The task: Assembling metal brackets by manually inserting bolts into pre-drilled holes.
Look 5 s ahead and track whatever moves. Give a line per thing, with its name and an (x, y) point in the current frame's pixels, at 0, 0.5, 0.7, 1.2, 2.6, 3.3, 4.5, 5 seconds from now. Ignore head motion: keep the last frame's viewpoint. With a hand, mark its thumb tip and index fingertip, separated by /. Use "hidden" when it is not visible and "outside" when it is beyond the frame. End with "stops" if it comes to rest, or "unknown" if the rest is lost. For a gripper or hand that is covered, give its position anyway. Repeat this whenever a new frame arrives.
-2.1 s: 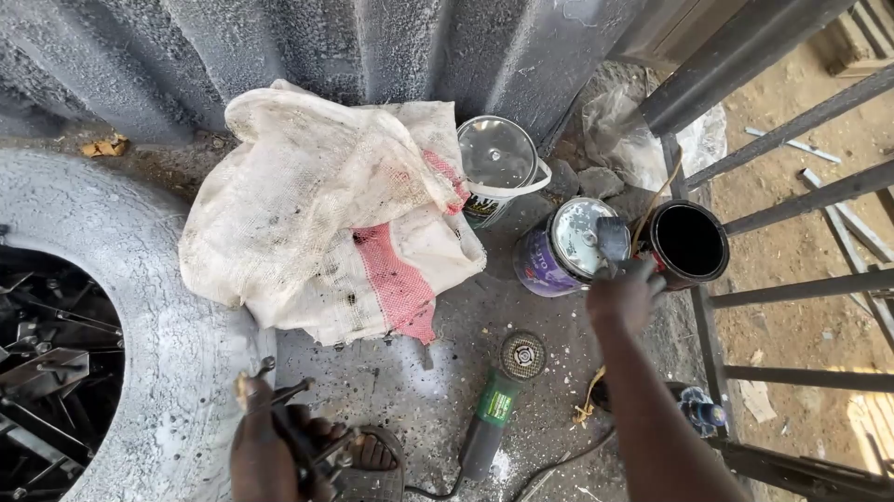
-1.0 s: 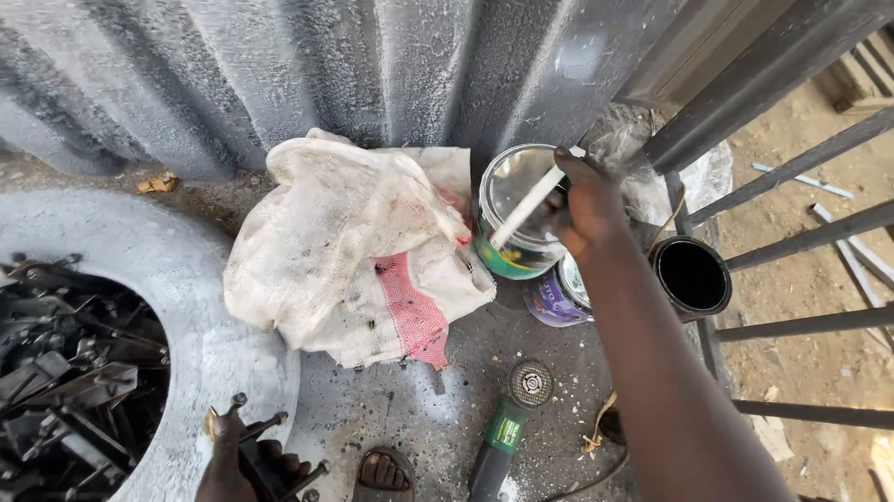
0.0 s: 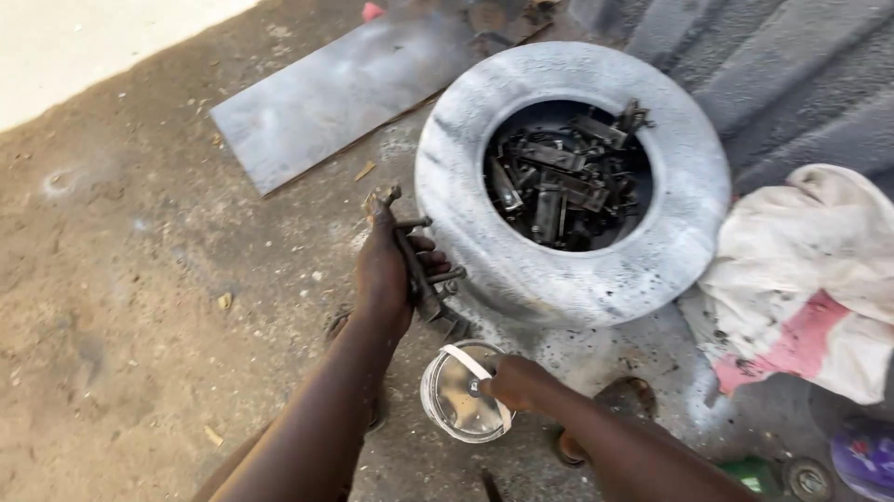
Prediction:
green paint can with silver lid and white handle: (469, 392) (427, 373) (378, 333) (325, 253) (286, 222) stops
dark metal bracket with four bolts: (418, 268) (349, 264) (283, 266) (214, 269) (343, 237) (353, 245) (358, 237) (359, 237)
left hand: (379, 208)/(420, 229) (287, 208)/(341, 220) (214, 212)/(275, 222) (144, 224)/(213, 236) (306, 186)/(349, 216) (307, 193)/(360, 220) (317, 187)/(370, 216) (319, 185)/(373, 214)
right hand: (482, 385)/(489, 383) (421, 367)/(433, 364) (370, 327)/(390, 323) (336, 292)/(347, 293) (396, 249)/(401, 263) (398, 265)/(403, 268) (402, 267)/(408, 258) (407, 244)/(406, 256)

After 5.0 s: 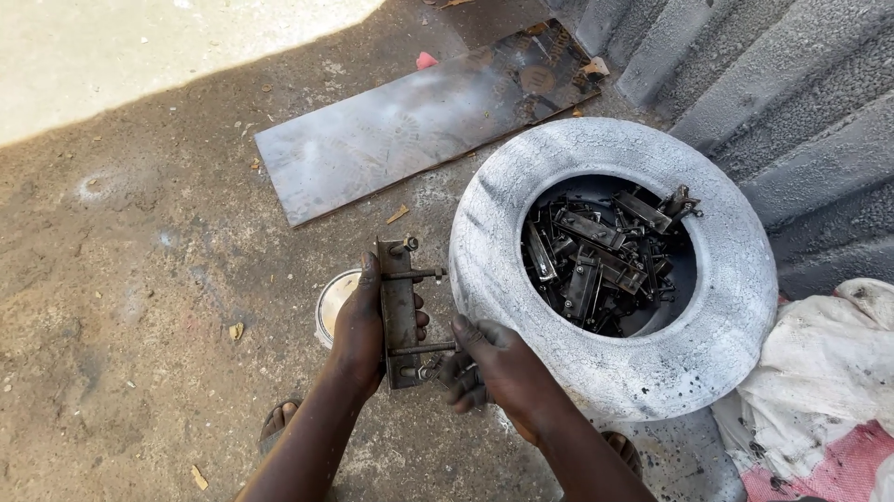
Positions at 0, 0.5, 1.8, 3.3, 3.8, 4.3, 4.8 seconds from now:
dark metal bracket with four bolts: (400, 314) (431, 334) (439, 333) stops
left hand: (368, 256)/(415, 288) (410, 274)/(445, 303) (419, 280)/(451, 295) (418, 277)/(448, 299) (418, 276)/(451, 292) stops
right hand: (451, 331)/(446, 339) (490, 295)/(473, 325) (484, 295)/(476, 303) (480, 305)/(482, 300) (480, 303)/(490, 292) (493, 290)/(485, 301) (482, 304)/(484, 287)

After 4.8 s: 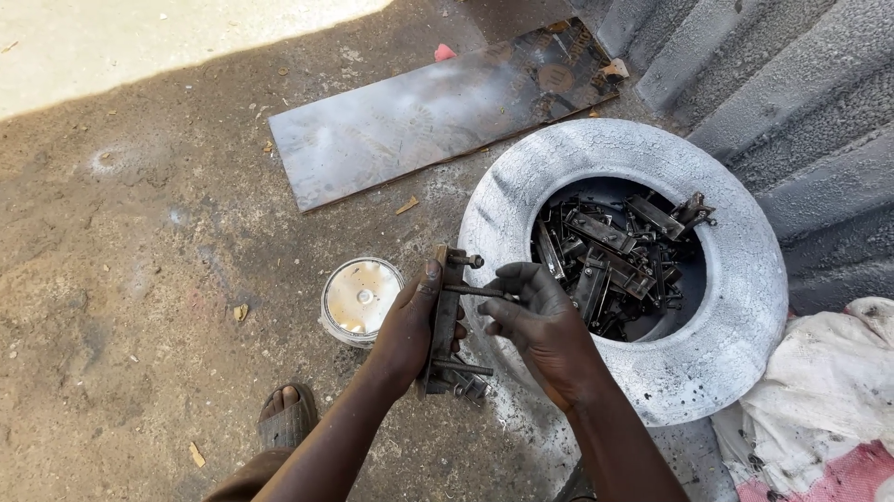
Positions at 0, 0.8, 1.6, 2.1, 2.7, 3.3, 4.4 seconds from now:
dark metal bracket with four bolts: (446, 319) (466, 294) (475, 299) (472, 295) (476, 299) (471, 294) (472, 293)
left hand: (430, 267)/(460, 280) (472, 278)/(459, 280) (480, 289)/(464, 293) (476, 287)/(462, 292) (482, 291)/(466, 297) (477, 284)/(463, 290) (473, 283)/(464, 293)
right hand: (492, 295)/(495, 279) (504, 298)/(506, 275) (511, 276)/(498, 293) (500, 289)/(505, 293) stops

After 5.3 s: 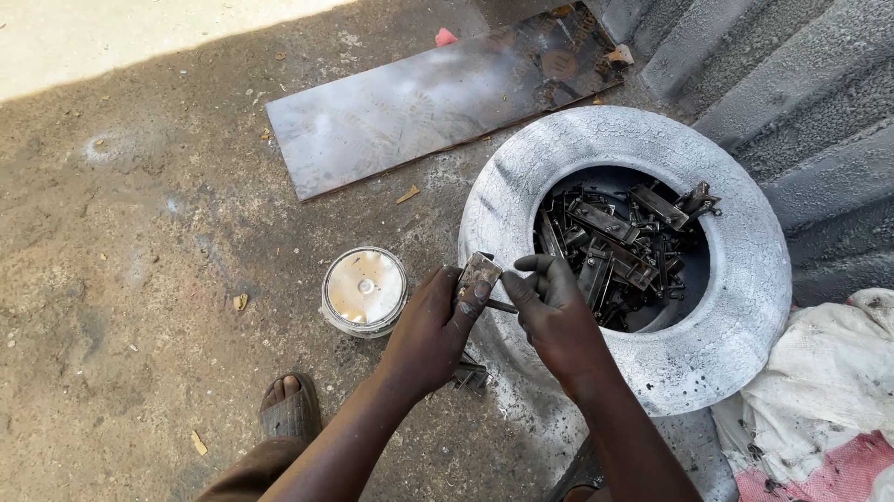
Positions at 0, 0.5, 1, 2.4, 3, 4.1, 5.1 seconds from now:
dark metal bracket with four bolts: (476, 286) (475, 287) (427, 301) (412, 296) (415, 299) (417, 301) (331, 310)
left hand: (479, 275)/(468, 283) (480, 276)/(468, 281) (399, 243)/(436, 272) (374, 242)/(421, 271) (378, 243)/(423, 272) (377, 241)/(423, 271) (281, 269)/(332, 282)
right hand: (514, 272)/(512, 276) (507, 279)/(502, 301) (477, 298)/(474, 324) (441, 334)/(436, 312) (438, 333)/(438, 309) (446, 327)/(438, 315) (467, 316)/(462, 323)

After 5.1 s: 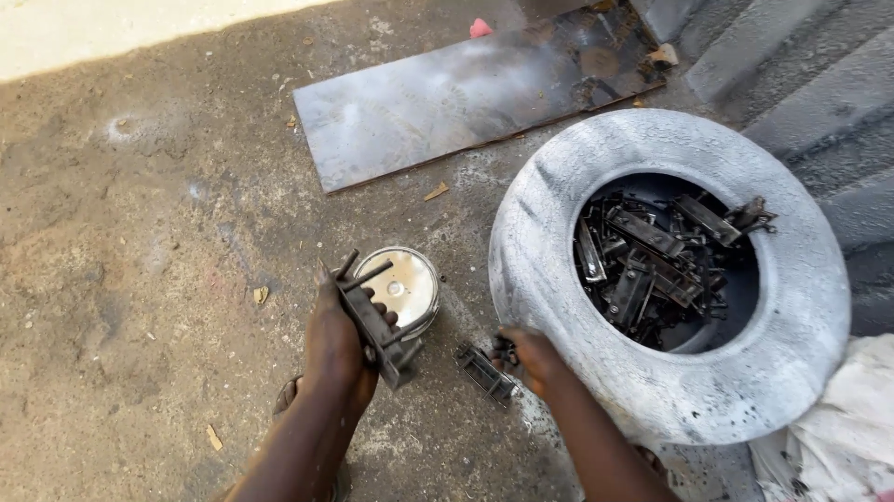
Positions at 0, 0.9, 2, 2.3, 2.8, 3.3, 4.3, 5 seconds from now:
green paint can with silver lid and white handle: (398, 291) (373, 266) (342, 272) stops
dark metal bracket with four bolts: (370, 321) (368, 278) (393, 319) (414, 325) (399, 341) (449, 413) (451, 430) (451, 430)
dark metal bracket with bolts: (486, 372) (486, 372) (475, 370) (467, 371) (472, 356) (465, 408) (462, 432) (462, 432)
dark angle bracket with bolts and silver nuts: (588, 255) (588, 255) (588, 255) (588, 255) (588, 255) (588, 255) (650, 231) (522, 333)
handful of small metal nuts: (503, 349) (447, 288) (447, 288) (447, 288) (447, 288) (447, 288) (447, 288) hidden
left hand: (321, 274)/(372, 289) (324, 240)/(375, 256) (396, 267)/(401, 281) (410, 266)/(408, 282) (427, 313)/(389, 314) (458, 415)/(448, 425) (479, 308)/(471, 305) (466, 259)/(543, 303)
right hand: (502, 327)/(496, 334) (386, 278)/(405, 279) (455, 376)/(454, 368) (462, 380)/(447, 361) (455, 361)/(460, 349) (459, 423)/(464, 424) (640, 251)/(654, 251) (529, 378)/(513, 387)

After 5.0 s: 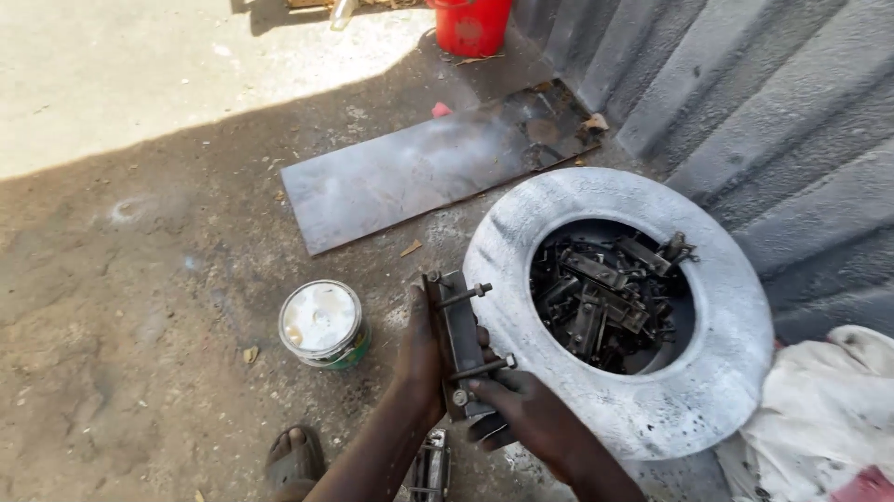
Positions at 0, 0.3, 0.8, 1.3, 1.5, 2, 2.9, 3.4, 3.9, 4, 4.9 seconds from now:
dark angle bracket with bolts and silver nuts: (461, 342) (456, 311) (459, 306) (462, 307) (462, 307) (486, 323) (485, 316) (488, 319) (487, 317) (491, 320) (496, 319)
left hand: (415, 288)/(479, 320) (419, 264)/(460, 291) (417, 264)/(458, 287) (421, 263)/(461, 296) (423, 264)/(463, 295) (462, 276)/(475, 326) (468, 275)/(478, 314) (473, 278)/(487, 305) (470, 276)/(482, 312) (471, 278)/(482, 317) (475, 274)/(476, 292)
right hand: (474, 382)/(464, 394) (495, 330)/(485, 345) (517, 334)/(515, 329) (504, 342)/(499, 343) (506, 337)/(503, 335) (524, 314)/(509, 332) (553, 336)/(521, 304) (563, 332)/(535, 298) (567, 328)/(540, 293) (561, 334)/(536, 294) (535, 303)/(527, 318)

